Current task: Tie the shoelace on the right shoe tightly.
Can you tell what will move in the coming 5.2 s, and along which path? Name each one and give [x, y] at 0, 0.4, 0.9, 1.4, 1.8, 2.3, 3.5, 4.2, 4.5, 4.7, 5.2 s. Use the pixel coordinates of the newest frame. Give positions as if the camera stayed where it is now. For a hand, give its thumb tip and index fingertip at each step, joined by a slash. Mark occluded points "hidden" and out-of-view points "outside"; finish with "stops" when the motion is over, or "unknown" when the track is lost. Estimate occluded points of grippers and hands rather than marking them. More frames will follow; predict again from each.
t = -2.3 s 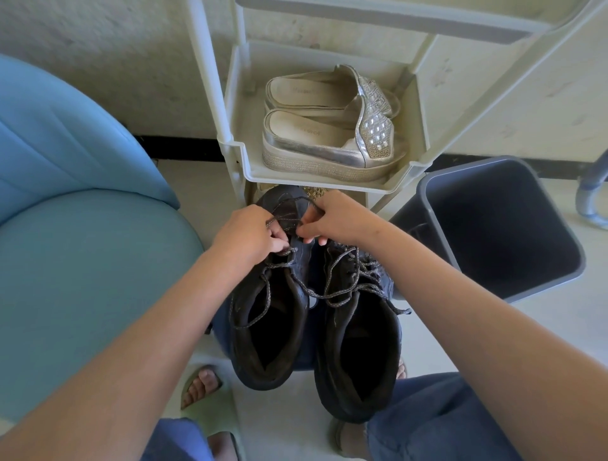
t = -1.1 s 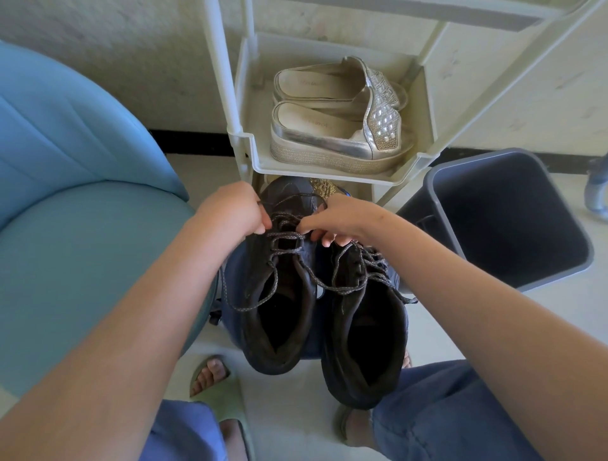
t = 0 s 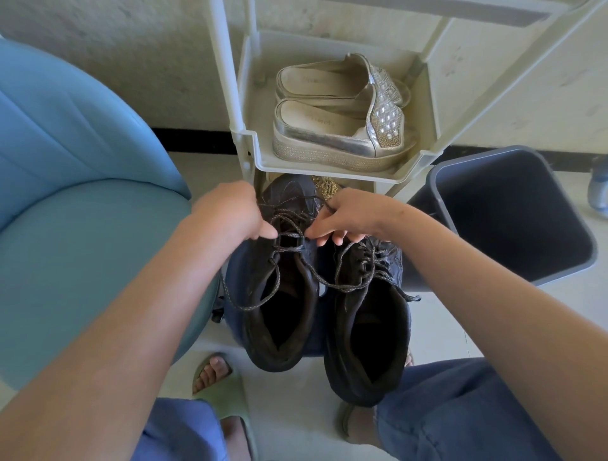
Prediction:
black lace-up shoe: [282, 275] [282, 274] [282, 275] [279, 276] [282, 275] [279, 277] [285, 279] [285, 288] stops
dark gray shoelace: [289, 240] [288, 244] [287, 245] [286, 244] [290, 246] [288, 247] [289, 240] [287, 250] [292, 268] [293, 290] [306, 310]
left hand: [273, 233]/[247, 225] [289, 239]/[256, 241] [275, 248]/[269, 237] [276, 246]/[267, 239] [285, 238]/[265, 236] [280, 243]/[264, 242] [273, 258]/[252, 252] [253, 57]/[287, 87] outside outside unknown
right hand: [309, 233]/[317, 241] [298, 241]/[316, 245] [294, 251]/[313, 255] [295, 243]/[305, 244] [298, 246]/[313, 252] [298, 245]/[313, 249] [296, 268]/[320, 273] [322, 122]/[303, 155] outside/[283, 55] outside unknown

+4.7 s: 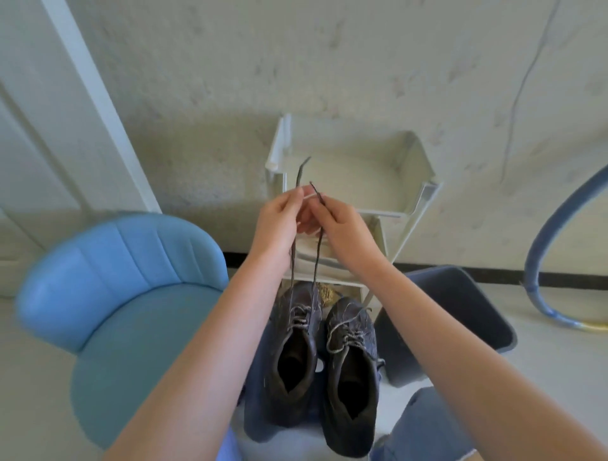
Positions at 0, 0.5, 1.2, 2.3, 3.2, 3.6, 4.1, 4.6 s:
left hand: [299, 190]/[317, 186] [317, 201]/[326, 187] [226, 307]/[221, 317] [291, 321]/[291, 326] [285, 338]/[279, 329] [296, 338]/[278, 327] [276, 336]/[280, 329] [298, 336]/[289, 322]
right hand: [312, 202]/[299, 218] [333, 179]/[322, 209] [320, 308]/[324, 320] [295, 323]/[298, 322] [317, 336]/[323, 335] [302, 337]/[316, 317] [317, 336]/[322, 322] [302, 315]/[301, 321]

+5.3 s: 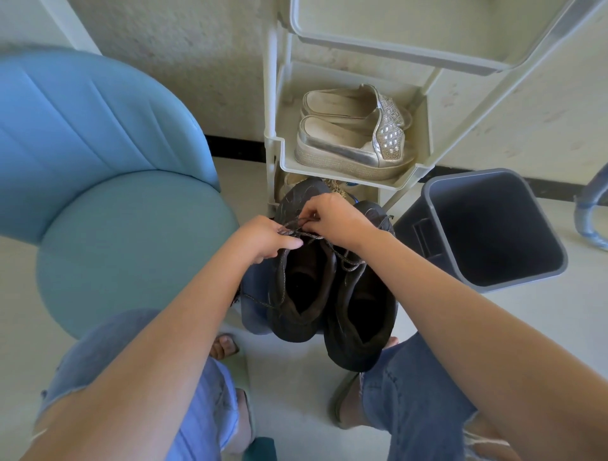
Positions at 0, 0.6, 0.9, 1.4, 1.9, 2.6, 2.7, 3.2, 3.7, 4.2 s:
dark gray shoelace: [302, 233] [304, 232] [305, 232] [307, 228] [314, 226] stops
left hand: [302, 242]/[287, 245] [298, 243]/[292, 244] [295, 242]/[291, 244] [288, 237]/[278, 248] [304, 228]/[288, 224] [286, 229]/[291, 211] [286, 228]/[307, 195] [292, 228]/[302, 202] [302, 231]/[299, 212] [302, 234]/[297, 220]
right hand: [306, 225]/[299, 223] [317, 223]/[309, 222] [312, 222]/[309, 223] [322, 211]/[322, 213] [326, 208]/[334, 224] [326, 231]/[338, 233] [325, 232]/[339, 236] [327, 215]/[324, 216] [325, 221]/[330, 221] [325, 211]/[328, 214]

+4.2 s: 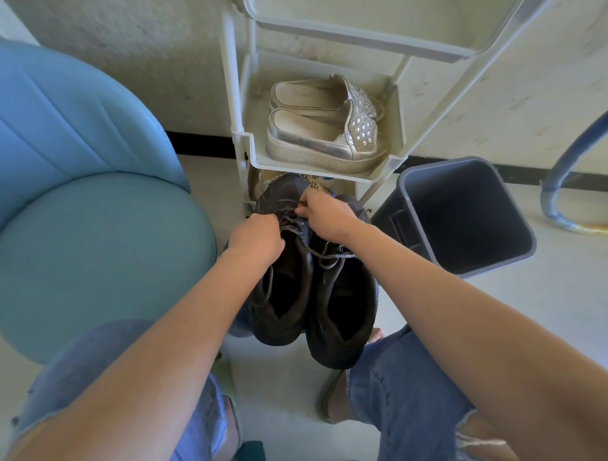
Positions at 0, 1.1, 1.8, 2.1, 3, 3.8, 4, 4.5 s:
left hand: [277, 233]/[272, 219] [281, 228]/[276, 223] [271, 220]/[276, 220] [269, 211]/[273, 214] [273, 217]/[272, 217] [271, 207]/[269, 203] [277, 217]/[256, 229] [267, 219]/[266, 226]
right hand: [301, 207]/[304, 210] [293, 219]/[312, 229] [306, 221]/[313, 226] [304, 226]/[310, 231] [306, 220]/[312, 225] [307, 226]/[315, 229] stops

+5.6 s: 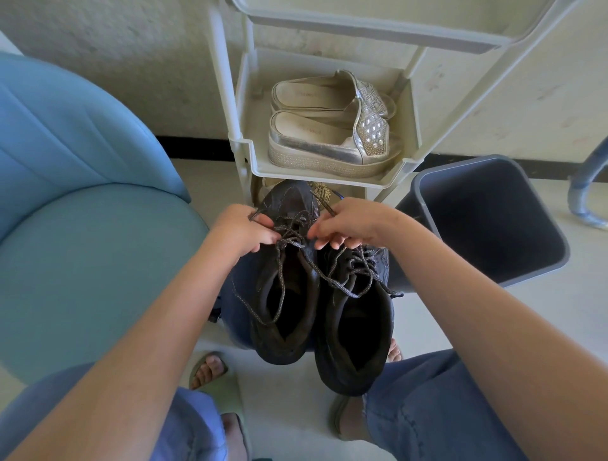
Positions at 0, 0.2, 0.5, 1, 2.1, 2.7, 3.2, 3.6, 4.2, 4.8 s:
left hand: [275, 237]/[273, 230] [276, 242]/[272, 231] [283, 240]/[272, 226] [291, 240]/[268, 225] [264, 232]/[263, 237] [270, 236]/[268, 237] [268, 234]/[270, 236] [266, 220]/[266, 224] [254, 224]/[276, 229] [267, 229]/[270, 230]
right hand: [316, 235]/[314, 240] [317, 244]/[315, 243] [308, 239]/[311, 239] [299, 243]/[311, 248] [308, 241]/[312, 241] [308, 232]/[306, 232] [319, 237]/[315, 233] [310, 230]/[308, 228] [306, 236]/[301, 232] [305, 256]/[319, 263]

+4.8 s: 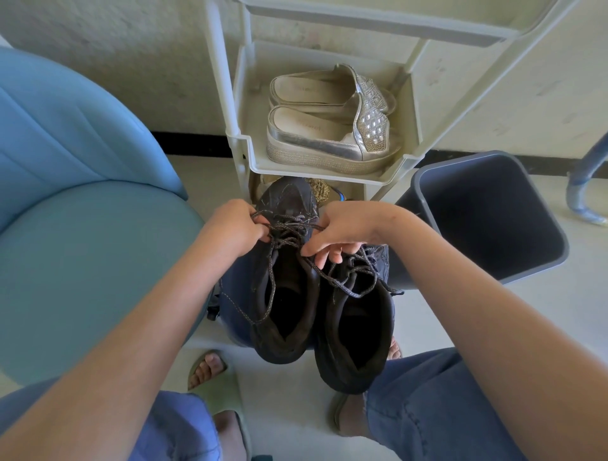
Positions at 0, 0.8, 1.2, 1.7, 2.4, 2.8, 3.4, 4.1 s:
left hand: [266, 227]/[269, 228] [281, 229]/[280, 232] [276, 222]/[273, 229] [280, 240]/[269, 240] [298, 263]/[271, 259] [278, 259]/[256, 256] [267, 238]/[257, 257] [262, 206]/[260, 217]
right hand: [305, 255]/[319, 261] [320, 258]/[334, 261] [292, 240]/[300, 244] [296, 249]/[298, 248] [300, 258]/[325, 261] [322, 267]/[335, 260] [323, 257]/[331, 257] [318, 238]/[329, 248]

